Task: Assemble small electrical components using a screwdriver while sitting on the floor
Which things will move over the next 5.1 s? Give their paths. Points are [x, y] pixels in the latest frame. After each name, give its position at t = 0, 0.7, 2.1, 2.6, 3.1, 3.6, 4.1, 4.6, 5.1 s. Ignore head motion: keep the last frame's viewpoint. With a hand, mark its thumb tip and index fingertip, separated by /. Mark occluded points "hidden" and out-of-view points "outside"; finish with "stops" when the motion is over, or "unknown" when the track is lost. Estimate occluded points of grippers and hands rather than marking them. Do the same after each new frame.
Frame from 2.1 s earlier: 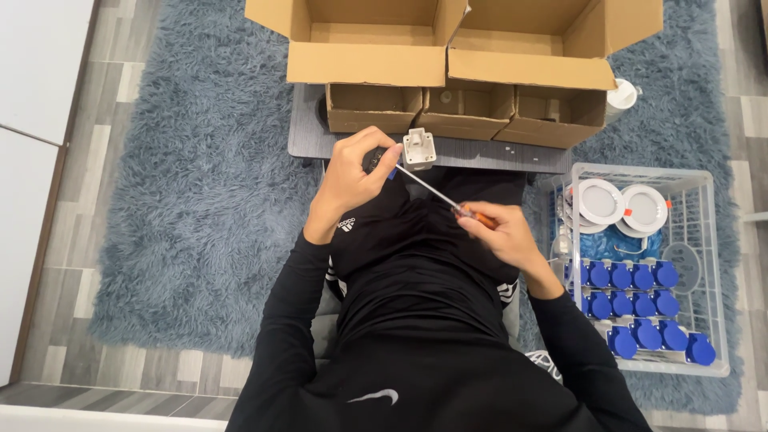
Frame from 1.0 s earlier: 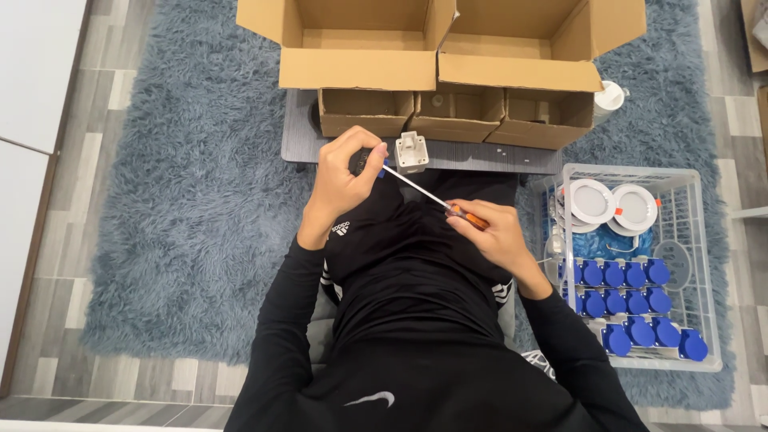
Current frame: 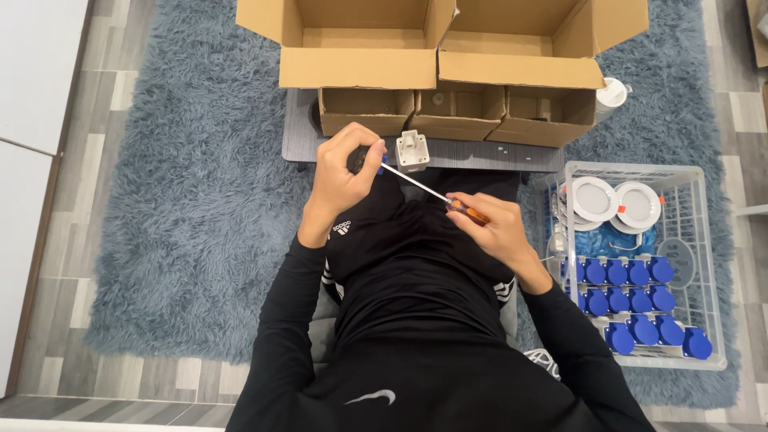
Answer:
right hand: [452, 213]/[451, 196] [455, 210]/[453, 193] [454, 212]/[452, 197] [450, 217]/[449, 203] [450, 214]/[449, 198] [447, 213]/[446, 197] [453, 219]/[440, 212] [444, 220]/[441, 205] [448, 220]/[436, 214]

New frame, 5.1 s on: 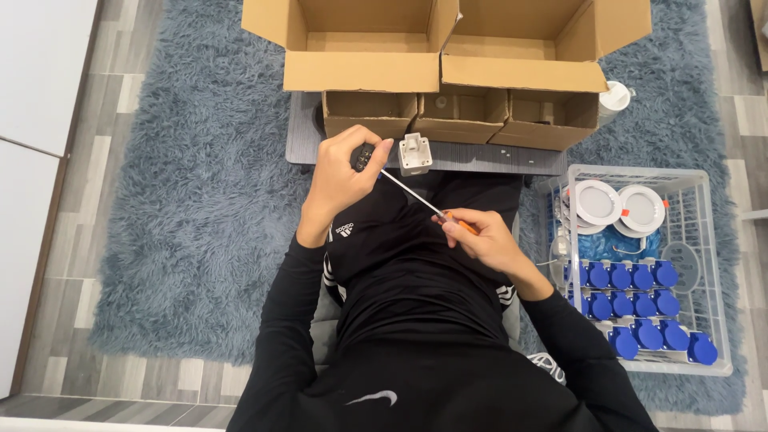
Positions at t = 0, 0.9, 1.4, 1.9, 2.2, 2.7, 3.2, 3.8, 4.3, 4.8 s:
orange-handled screwdriver: [432, 206] [429, 201] [434, 204] [432, 208] [430, 208] [431, 208] [417, 221] [442, 222] stops
blue-capped socket with black insert: [364, 157] [362, 155] [359, 152] [363, 154] [362, 154] [359, 162] [354, 163] [406, 193] [421, 204] [421, 214]
left hand: [390, 139]/[380, 156] [387, 137]/[378, 152] [382, 135]/[374, 149] [388, 136]/[380, 153] [385, 132]/[380, 149] [375, 144]/[371, 159] [384, 175]/[366, 149] [409, 177]/[422, 176] [419, 182]/[440, 193] [411, 187]/[434, 209]
right hand: [450, 223]/[438, 217] [445, 220]/[442, 204] [445, 221]/[436, 212] [451, 219]/[437, 219] [445, 223]/[433, 224] [437, 227]/[428, 218] [432, 230]/[427, 217] [427, 210]/[427, 182] [407, 219]/[422, 178] [436, 227]/[433, 194]

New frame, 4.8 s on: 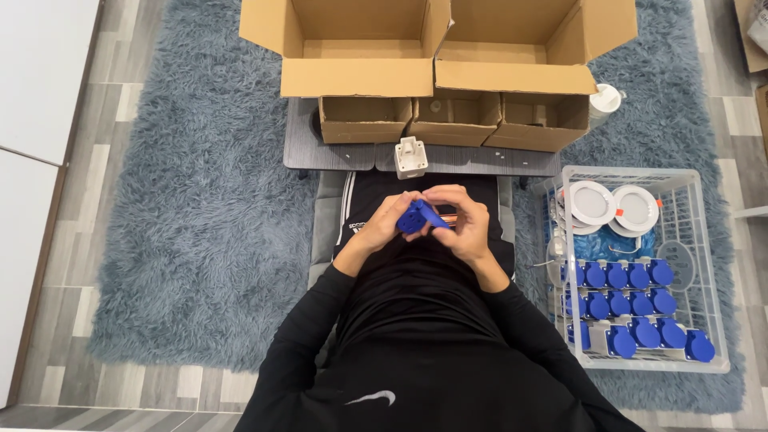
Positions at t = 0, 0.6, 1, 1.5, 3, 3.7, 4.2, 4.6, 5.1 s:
blue-capped socket with black insert: [418, 217] [419, 217] [416, 209] [415, 195] [413, 197] stops
left hand: [408, 190]/[430, 212] [407, 190]/[431, 208] [411, 185]/[433, 197] [424, 211]/[422, 179] [412, 211]/[412, 180] [414, 224]/[413, 185] [410, 215]/[412, 183] [411, 212]/[412, 186] [414, 220]/[419, 185]
right hand: [433, 230]/[430, 197] [412, 239]/[429, 205] [405, 220]/[427, 190] [425, 208]/[436, 179] [418, 217]/[426, 181] [420, 213]/[425, 188] [422, 213]/[427, 192] [426, 210]/[433, 180] [423, 211]/[425, 190]

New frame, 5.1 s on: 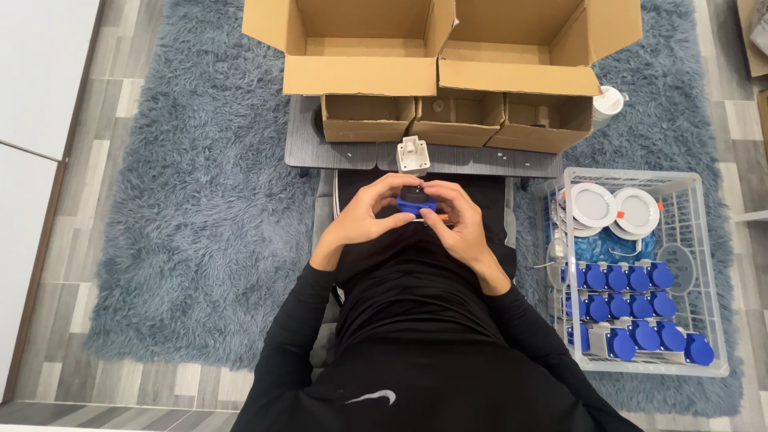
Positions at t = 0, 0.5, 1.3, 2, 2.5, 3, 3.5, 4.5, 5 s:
blue-capped socket with black insert: [415, 200] [402, 138] [402, 94] [402, 54] stops
white square socket housing: [413, 156] [413, 156] [413, 156] [410, 158] [418, 165] [417, 170] [422, 176] stops
left hand: [414, 218]/[420, 183] [405, 143]/[403, 117] [377, 147]/[373, 131] [418, 178]/[400, 140] [429, 185]/[414, 144] [433, 193]/[418, 152] [431, 197]/[422, 156] stops
right hand: [423, 210]/[426, 189] [442, 198]/[453, 170] [480, 178]/[498, 157] [470, 178]/[476, 166] [462, 165]/[455, 162] [426, 168]/[421, 163] [428, 166]/[421, 160] [429, 169]/[426, 164] [425, 165]/[420, 162]

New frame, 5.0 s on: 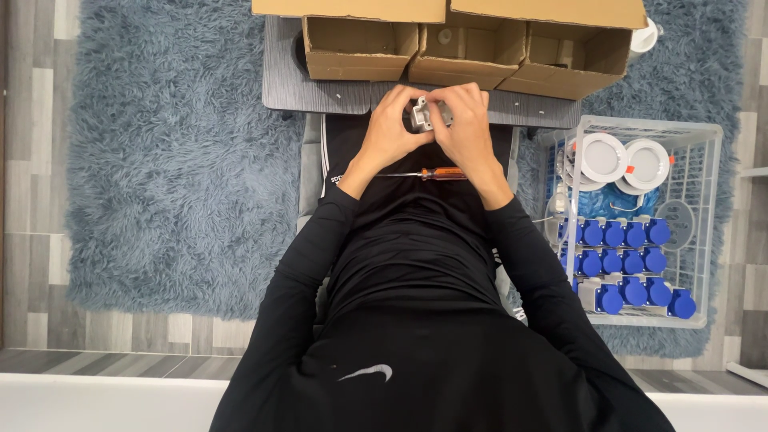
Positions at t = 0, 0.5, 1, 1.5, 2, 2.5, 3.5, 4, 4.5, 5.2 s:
right hand: [430, 102]/[425, 98] [429, 101]/[423, 99] [428, 101]/[422, 98] [427, 100]/[421, 97] [427, 102]/[420, 99] [428, 102]/[423, 99] [429, 98]/[420, 97] [432, 97]/[423, 98] [431, 106]/[424, 106] [462, 97]/[455, 89]

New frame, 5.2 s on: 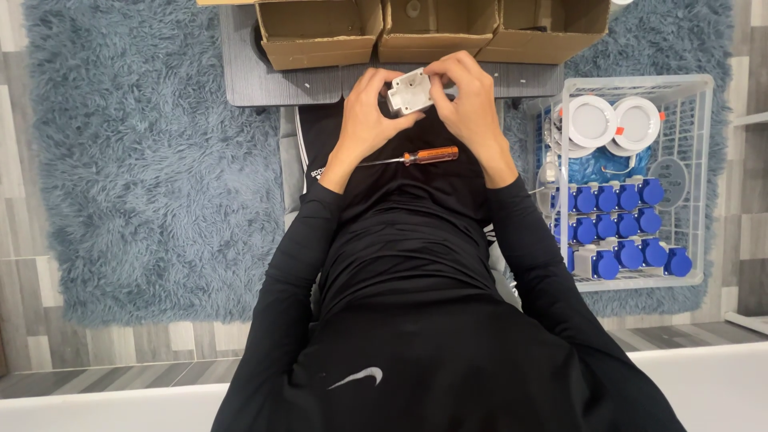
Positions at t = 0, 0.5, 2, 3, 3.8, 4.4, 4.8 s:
white square socket housing: [410, 92] [401, 96] [394, 91] stops
left hand: [417, 117]/[402, 83] [409, 119]/[406, 75] [409, 117]/[398, 68] stops
right hand: [435, 80]/[426, 73] [440, 82]/[434, 76] [405, 72]/[396, 74] stops

